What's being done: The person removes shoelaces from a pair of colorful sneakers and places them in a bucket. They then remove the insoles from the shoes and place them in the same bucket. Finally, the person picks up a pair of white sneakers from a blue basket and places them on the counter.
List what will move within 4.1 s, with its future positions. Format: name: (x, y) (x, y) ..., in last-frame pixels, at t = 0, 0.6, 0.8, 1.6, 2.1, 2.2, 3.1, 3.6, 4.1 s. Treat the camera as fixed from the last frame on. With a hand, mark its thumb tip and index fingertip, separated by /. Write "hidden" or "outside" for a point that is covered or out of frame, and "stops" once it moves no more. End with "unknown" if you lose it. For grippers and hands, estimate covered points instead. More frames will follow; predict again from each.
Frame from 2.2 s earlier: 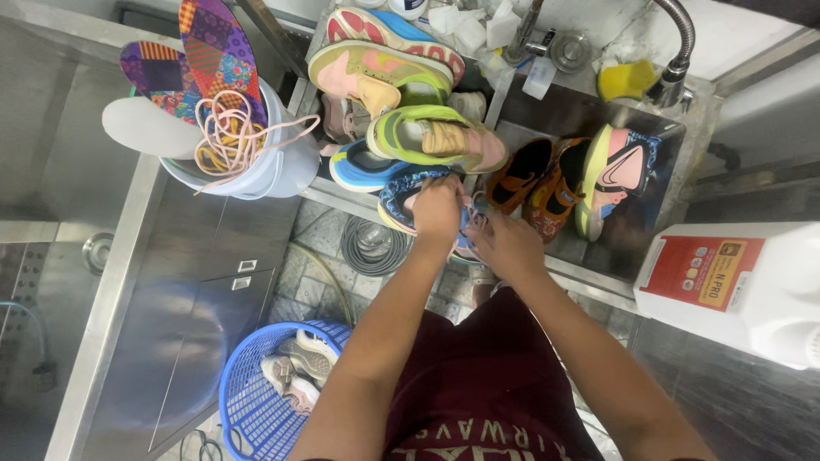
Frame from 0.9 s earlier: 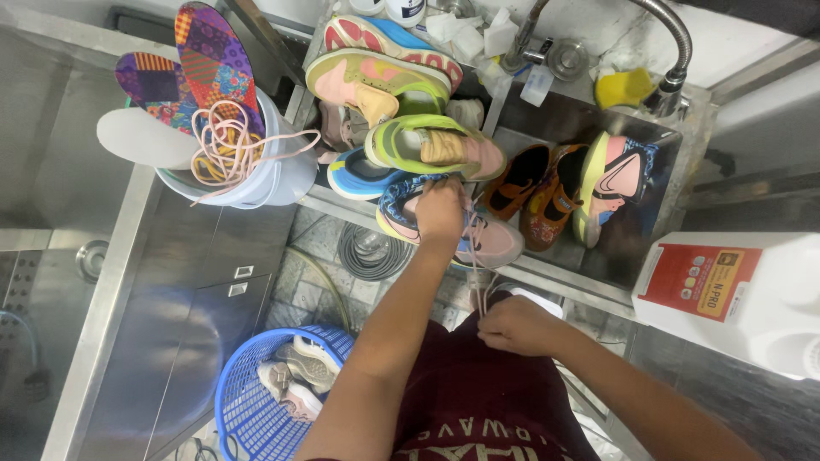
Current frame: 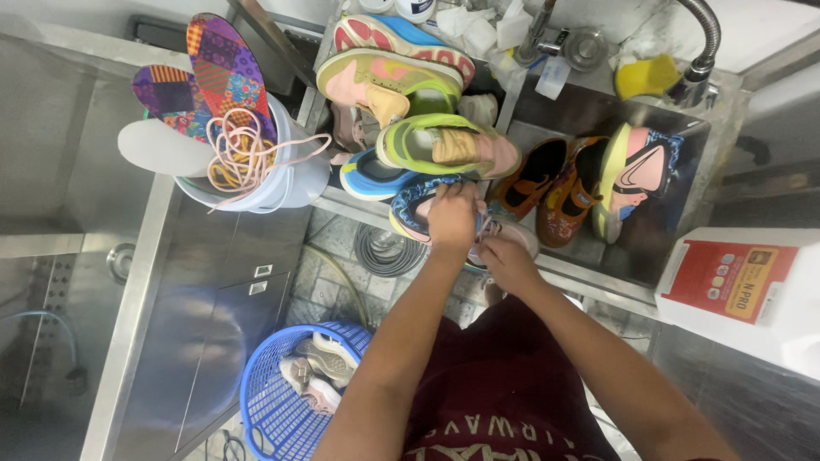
pink and blue sneaker with patterned heel: (466, 223) (469, 227) (465, 220) (460, 230) (454, 222) (456, 220) (456, 225) (451, 222) (449, 223)
pale pink shoelace: (488, 230) (491, 240) (492, 260) (500, 279) (487, 235) (484, 233) (490, 206) (497, 195) (480, 180)
left hand: (479, 201)/(473, 196) (484, 209)/(486, 207) (486, 204)/(483, 198) (465, 252)/(462, 244) (483, 237)/(471, 235) (480, 233)/(467, 235) (481, 233)/(479, 230) (486, 233)/(477, 225) (465, 203)/(468, 199)
right hand: (476, 248)/(477, 251) (468, 269)/(469, 268) (523, 251)/(515, 249) (486, 251)/(476, 246) (488, 216)/(484, 215) (483, 218)/(482, 216) (500, 200)/(494, 194) (528, 174)/(520, 181) (476, 231)/(471, 224)

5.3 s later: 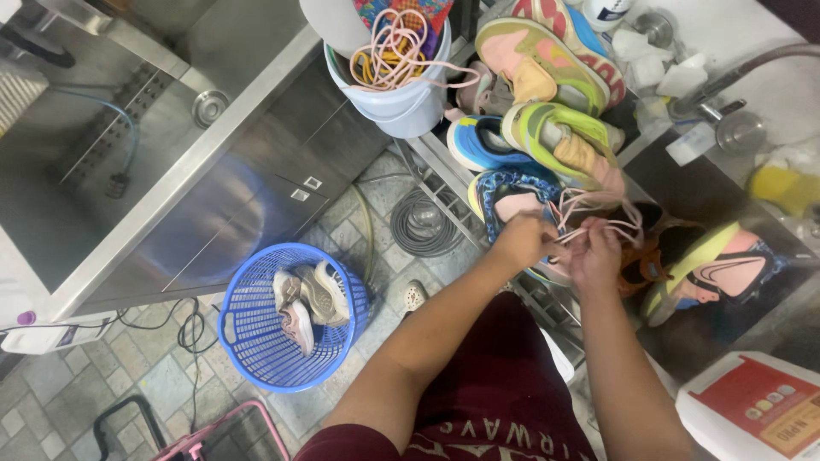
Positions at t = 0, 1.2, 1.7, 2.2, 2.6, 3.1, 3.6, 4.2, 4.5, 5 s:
pink and blue sneaker with patterned heel: (533, 220) (526, 224) (539, 230) (507, 200) stops
pale pink shoelace: (592, 220) (570, 219) (552, 222) hidden hidden hidden hidden hidden hidden hidden
left hand: (559, 254)/(552, 241) (558, 250)/(555, 244) (532, 230)/(534, 218) (174, 146)/(175, 145) (209, 173)/(197, 181) (138, 131)/(141, 136) outside (161, 192)/(152, 202) (210, 144)/(215, 146) (189, 198)/(180, 211)
right hand: (599, 223)/(590, 226) (579, 254)/(587, 243) (577, 214)/(585, 215) (341, 190)/(342, 182) (267, 143)/(273, 139) (260, 126)/(267, 121) (241, 126)/(251, 124) (273, 141)/(279, 139) (278, 147)/(284, 146) (296, 156)/(302, 153)

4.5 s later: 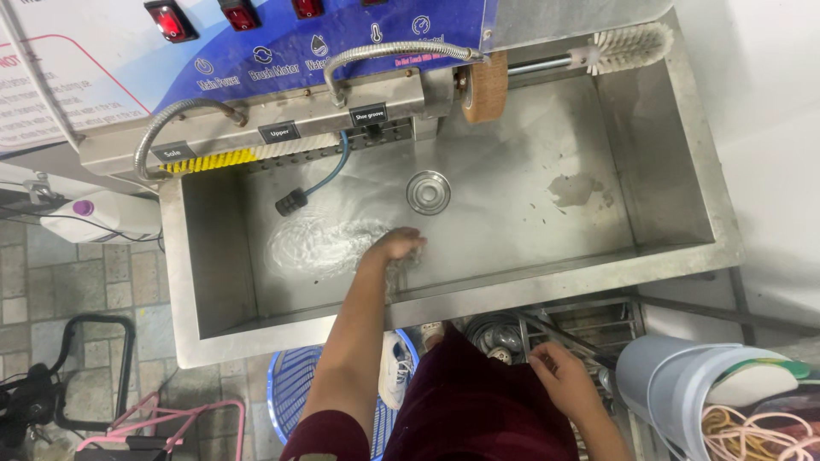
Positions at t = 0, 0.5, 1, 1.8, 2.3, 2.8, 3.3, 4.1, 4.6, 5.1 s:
left hand: (422, 241)/(416, 233) (355, 258)/(333, 256) (342, 243)/(315, 243) (298, 30)/(283, 21) (373, 1)/outside (336, 104)/(332, 93) outside outside outside outside
right hand: (532, 359)/(535, 355) (537, 369)/(539, 362) (533, 366)/(536, 361) (524, 359)/(527, 353) (525, 361)/(528, 356) (551, 420)/(554, 415) outside outside outside outside

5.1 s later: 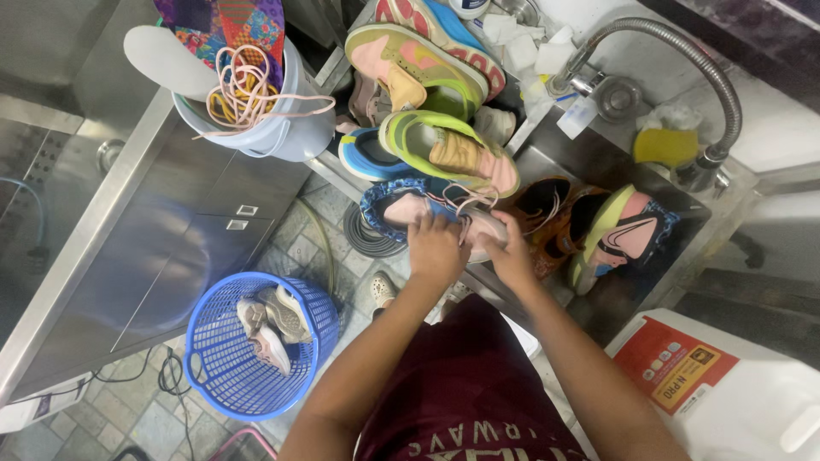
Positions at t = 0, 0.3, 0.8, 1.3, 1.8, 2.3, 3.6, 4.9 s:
pink and blue sneaker with patterned heel: (438, 218) (437, 220) (427, 241) (441, 236) (445, 230) (446, 224) (438, 236) (437, 228)
pale pink shoelace: (468, 205) (470, 212) (463, 224) (475, 244) (483, 248) (486, 271) (447, 316) (465, 235)
left hand: (470, 245)/(459, 229) (473, 248)/(470, 245) (477, 245)/(459, 255) (484, 273)/(487, 270) (487, 263)/(485, 270) (480, 262)/(465, 257) (413, 432)/(403, 433) (459, 221)/(464, 222)
right hand: (483, 235)/(495, 212) (482, 233)/(485, 217) (485, 240)/(490, 227) (498, 237)/(501, 227) (495, 235)/(499, 227) (490, 236)/(498, 233) (477, 232)/(484, 223) (454, 242)/(462, 242)

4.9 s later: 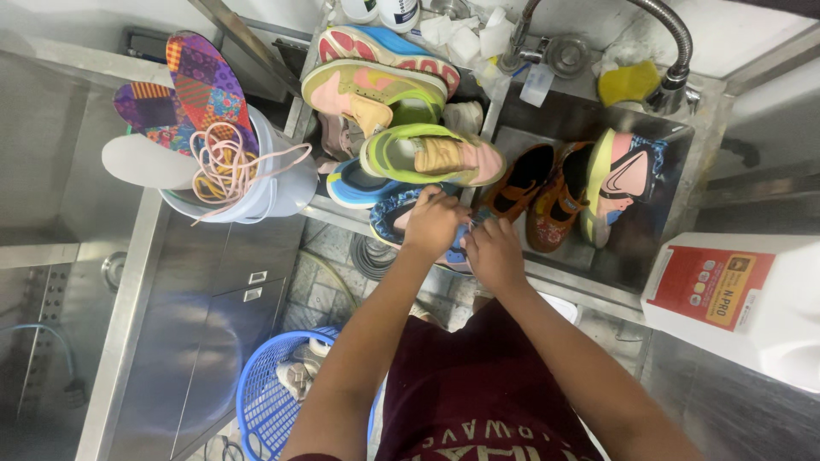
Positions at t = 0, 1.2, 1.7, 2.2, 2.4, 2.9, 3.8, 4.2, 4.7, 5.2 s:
pale pink shoelace: (471, 228) (535, 197) (475, 216) (607, 163) (497, 173) (509, 178) (513, 175) (478, 186) (295, 295) (127, 115)
left hand: (461, 217)/(466, 217) (472, 244)/(467, 239) (475, 225)/(464, 204) (477, 235)/(473, 227) (464, 200)/(464, 195) (472, 238)/(471, 211) (487, 232)/(469, 200) (464, 269)/(474, 262) (256, 292)/(274, 268) (299, 281)/(317, 278)
right hand: (463, 238)/(471, 235) (612, 144)/(614, 143) (479, 204)/(479, 205) (790, 63)/(757, 80) (487, 190)/(491, 192) (502, 180)/(498, 191) (515, 156)/(511, 165) (490, 139)/(504, 176) (317, 333)/(290, 289) (42, 136)/(50, 157)

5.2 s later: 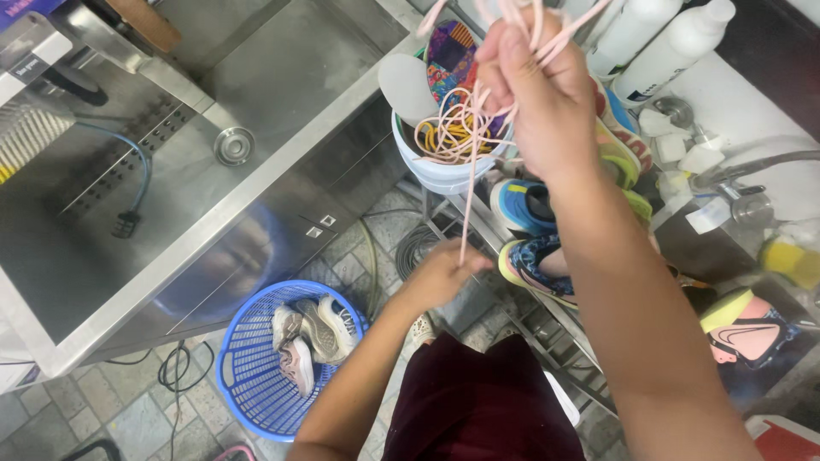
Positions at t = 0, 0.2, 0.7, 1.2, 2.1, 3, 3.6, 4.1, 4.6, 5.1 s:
pink and blue sneaker with patterned heel: (541, 266) (541, 266) (541, 266) (567, 275) (542, 282) (549, 284) (548, 280) stops
pale pink shoelace: (512, 58) (473, 47) (456, 115) (458, 121) stops
left hand: (484, 262)/(485, 267) (435, 169)/(430, 183) (444, 159)/(436, 158) (508, 150)/(498, 147) (545, 279)/(543, 275) (553, 279)/(552, 274) (553, 274)/(551, 276) (553, 271)/(550, 270) (555, 278)/(556, 270) (558, 275)/(559, 269)
right hand: (514, 44)/(493, 61) (441, 81)/(443, 67) (530, 192)/(525, 177) (587, 281)/(574, 253) (621, 287)/(625, 265) (611, 294)/(607, 270) (599, 298)/(617, 290) (598, 299)/(616, 289) stops

